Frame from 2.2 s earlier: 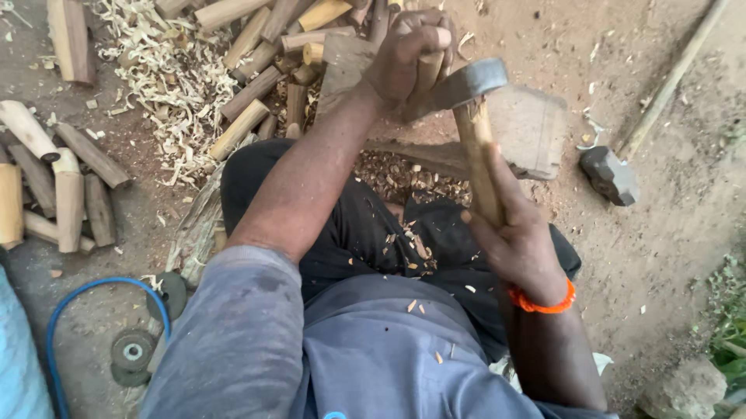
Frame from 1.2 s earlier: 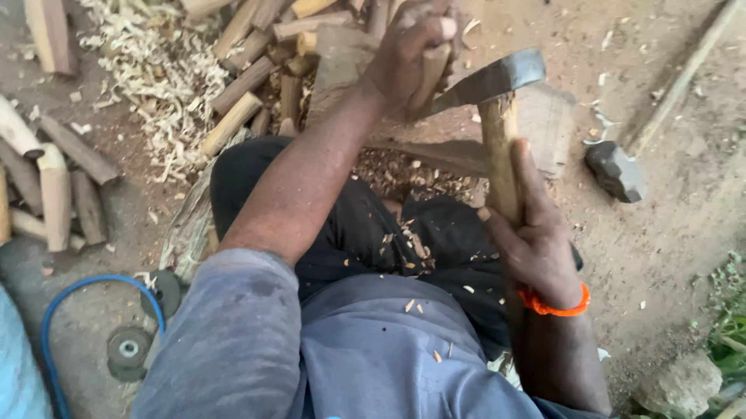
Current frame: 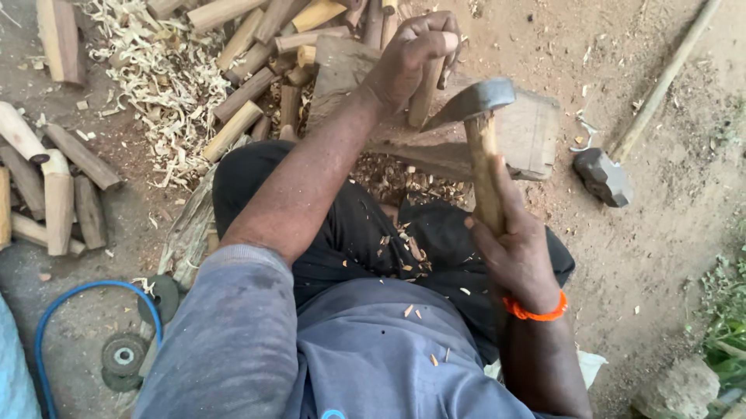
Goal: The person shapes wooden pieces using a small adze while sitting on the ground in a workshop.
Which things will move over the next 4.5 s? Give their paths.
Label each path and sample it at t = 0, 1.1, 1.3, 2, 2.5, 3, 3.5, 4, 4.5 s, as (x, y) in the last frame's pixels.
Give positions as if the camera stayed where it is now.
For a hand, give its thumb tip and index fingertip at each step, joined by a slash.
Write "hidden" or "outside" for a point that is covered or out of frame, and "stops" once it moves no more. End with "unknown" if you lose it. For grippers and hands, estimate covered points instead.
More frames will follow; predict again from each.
small adze with wooden handle: (483, 149) (555, 155) (503, 147) (566, 163) (587, 168) (565, 171) (484, 148) (581, 154) (549, 147)
short pale wooden handle piece: (425, 87) (427, 80) (428, 81) (425, 87) (425, 83) (429, 83) (430, 72) (424, 84) (419, 85)
left hand: (449, 39)/(451, 50) (443, 35)/(448, 45) (448, 31)/(450, 48) (445, 39)/(448, 50) (446, 37)/(450, 47) (448, 35)/(451, 47) (445, 17)/(449, 33) (445, 29)/(450, 48) (442, 31)/(449, 48)
right hand: (479, 226)/(511, 165) (508, 232)/(573, 162) (489, 225)/(529, 157) (509, 238)/(571, 183) (492, 223)/(540, 149) (497, 231)/(545, 168) (483, 223)/(516, 156) (524, 236)/(601, 162) (502, 229)/(573, 156)

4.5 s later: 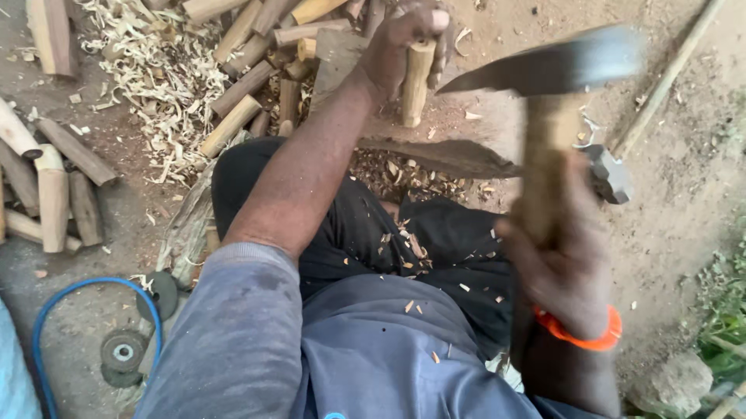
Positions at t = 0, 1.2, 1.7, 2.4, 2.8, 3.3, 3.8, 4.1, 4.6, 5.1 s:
small adze with wooden handle: (548, 145) (523, 157) (485, 138) (496, 142) (571, 157) (538, 144) (485, 142) (492, 151) (508, 139) (479, 135)
short pale wooden handle piece: (416, 83) (428, 82) (429, 81) (428, 72) (435, 83) (437, 84) (432, 78) (424, 73) (431, 85) (428, 94)
left hand: (439, 29)/(446, 46) (453, 37)/(449, 45) (452, 43)/(444, 56) (450, 28)/(454, 34) (463, 45)/(456, 51) (465, 45)/(454, 52) (457, 37)/(454, 41) (437, 7)/(445, 11) (460, 39)/(454, 51) (475, 35)/(456, 51)
right hand: (501, 228)/(572, 154) (496, 228)/(548, 165) (498, 218)/(547, 156) (481, 218)/(516, 156) (510, 220)/(579, 154) (495, 218)/(545, 156) (480, 218)/(514, 150) (476, 219)/(512, 154) (493, 220)/(543, 158) (475, 214)/(508, 144)

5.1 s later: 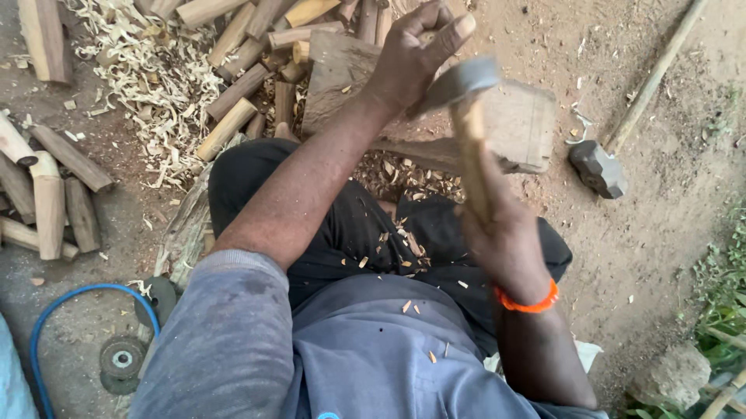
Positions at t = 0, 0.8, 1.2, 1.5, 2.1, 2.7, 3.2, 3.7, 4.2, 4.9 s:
small adze with wooden handle: (471, 134) (611, 159) (519, 137) (480, 129) (507, 134) (529, 133) (532, 129) (522, 137) (543, 141) (474, 147)
short pale wooden handle piece: (420, 93) (419, 82) (421, 77) (421, 79) (420, 73) (418, 76) (416, 74) (421, 76) (421, 80) (423, 83)
left hand: (465, 33)/(447, 49) (440, 36)/(438, 39) (441, 31)/(441, 34) (442, 32)/(441, 41) (437, 24)/(440, 31) (425, 3)/(441, 38) (433, 26)/(444, 28) (433, 29)/(442, 40) (440, 34)/(446, 39) (446, 29)/(445, 39)
right hand: (469, 213)/(500, 142) (544, 235)/(648, 172) (491, 217)/(542, 147) (480, 210)/(519, 137) (483, 218)/(525, 152) (492, 221)/(545, 154) (500, 217)/(555, 147) (491, 217)/(540, 152) (501, 218)/(563, 153) (466, 216)/(494, 147)

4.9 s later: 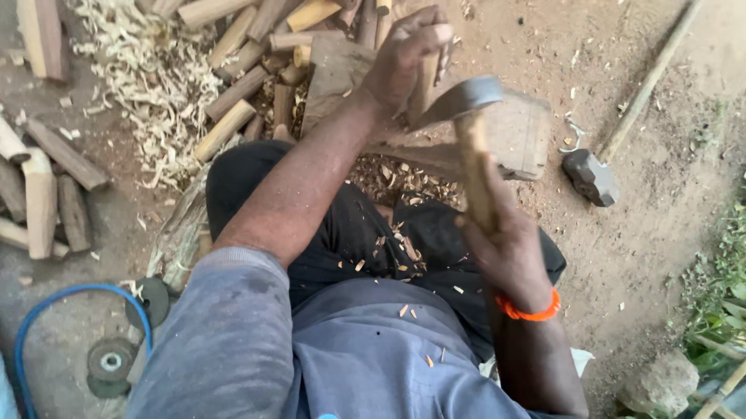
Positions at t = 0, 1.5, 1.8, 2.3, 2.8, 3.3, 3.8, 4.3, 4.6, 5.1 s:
small adze with wooden handle: (473, 149) (499, 136) (467, 140) (468, 141) (466, 148) (479, 142) (469, 133) (509, 150) (502, 137) (509, 143)
short pale wooden handle piece: (423, 85) (414, 73) (415, 77) (415, 82) (414, 82) (416, 75) stops
left hand: (446, 32)/(445, 42) (427, 16)/(435, 31) (434, 7)/(436, 34) (441, 17)/(441, 48) (437, 11)/(440, 42) outside/(428, 29) (427, 17)/(432, 52) (437, 23)/(443, 33) (426, 15)/(429, 42) (434, 20)/(433, 36)
right hand: (465, 217)/(494, 149) (480, 216)/(518, 153) (461, 211)/(487, 146) (463, 218)/(493, 147) (460, 218)/(489, 149) (463, 216)/(493, 150) (469, 213)/(506, 140) (472, 221)/(519, 154) (480, 218)/(520, 151) (480, 215)/(525, 152)

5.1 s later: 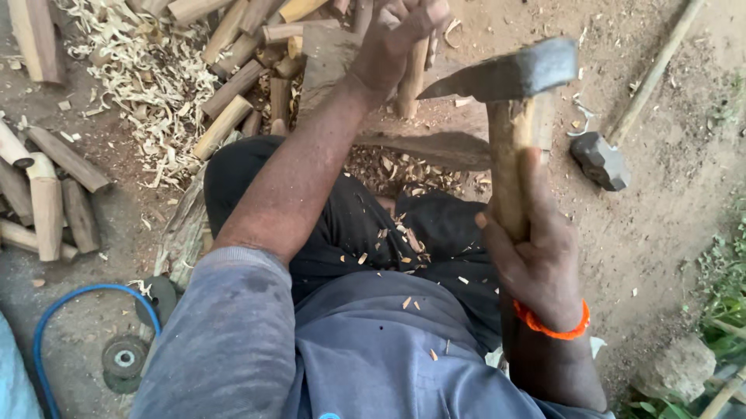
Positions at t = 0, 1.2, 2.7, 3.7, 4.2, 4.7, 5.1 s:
small adze with wooden handle: (512, 142) (518, 159) (473, 143) (496, 137) (520, 146) (531, 166) (529, 178)
short pale wooden handle piece: (413, 76) (400, 93) (421, 73) (412, 58) (422, 62) (242, 51) (102, 196)
left hand: (435, 18)/(435, 35) (413, 15)/(419, 57) (441, 8)/(444, 24) outside/(434, 24) (450, 21)/(445, 9) (210, 10)/(182, 0) (13, 161)/outside
right hand: (483, 215)/(528, 151) (490, 232)/(534, 170) (471, 218)/(500, 147) (474, 212)/(513, 145) (487, 209)/(531, 147) (502, 200)/(536, 161) (507, 201)/(510, 214)

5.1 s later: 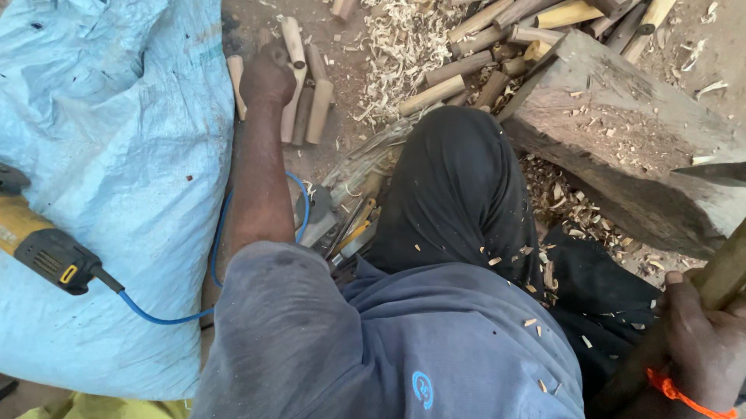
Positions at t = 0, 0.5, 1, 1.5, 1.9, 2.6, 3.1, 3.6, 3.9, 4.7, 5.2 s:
small adze with wooden handle: (723, 274) (733, 250) outside outside outside outside outside outside outside outside outside
short pale wooden handle piece: (319, 111) (345, 107) (578, 42) (681, 116) (671, 119) (675, 107) (676, 107) (677, 99) (673, 102) (684, 102) (671, 99)
left hand: (291, 62)/(286, 49) (340, 135)/(327, 120) outside outside/(740, 64) (730, 74)/(721, 67) (737, 58)/(730, 50) (740, 54)/(727, 48) (739, 67)/(732, 44) (722, 72)/(728, 51) outside/(741, 46) (745, 69)/outside
right hand: (676, 285)/(672, 300) (666, 277)/outside (685, 305)/outside (694, 317)/outside (710, 301)/outside (725, 313)/outside (721, 283)/outside (727, 289)/outside (741, 312)/outside (732, 313)/outside (740, 317)/outside

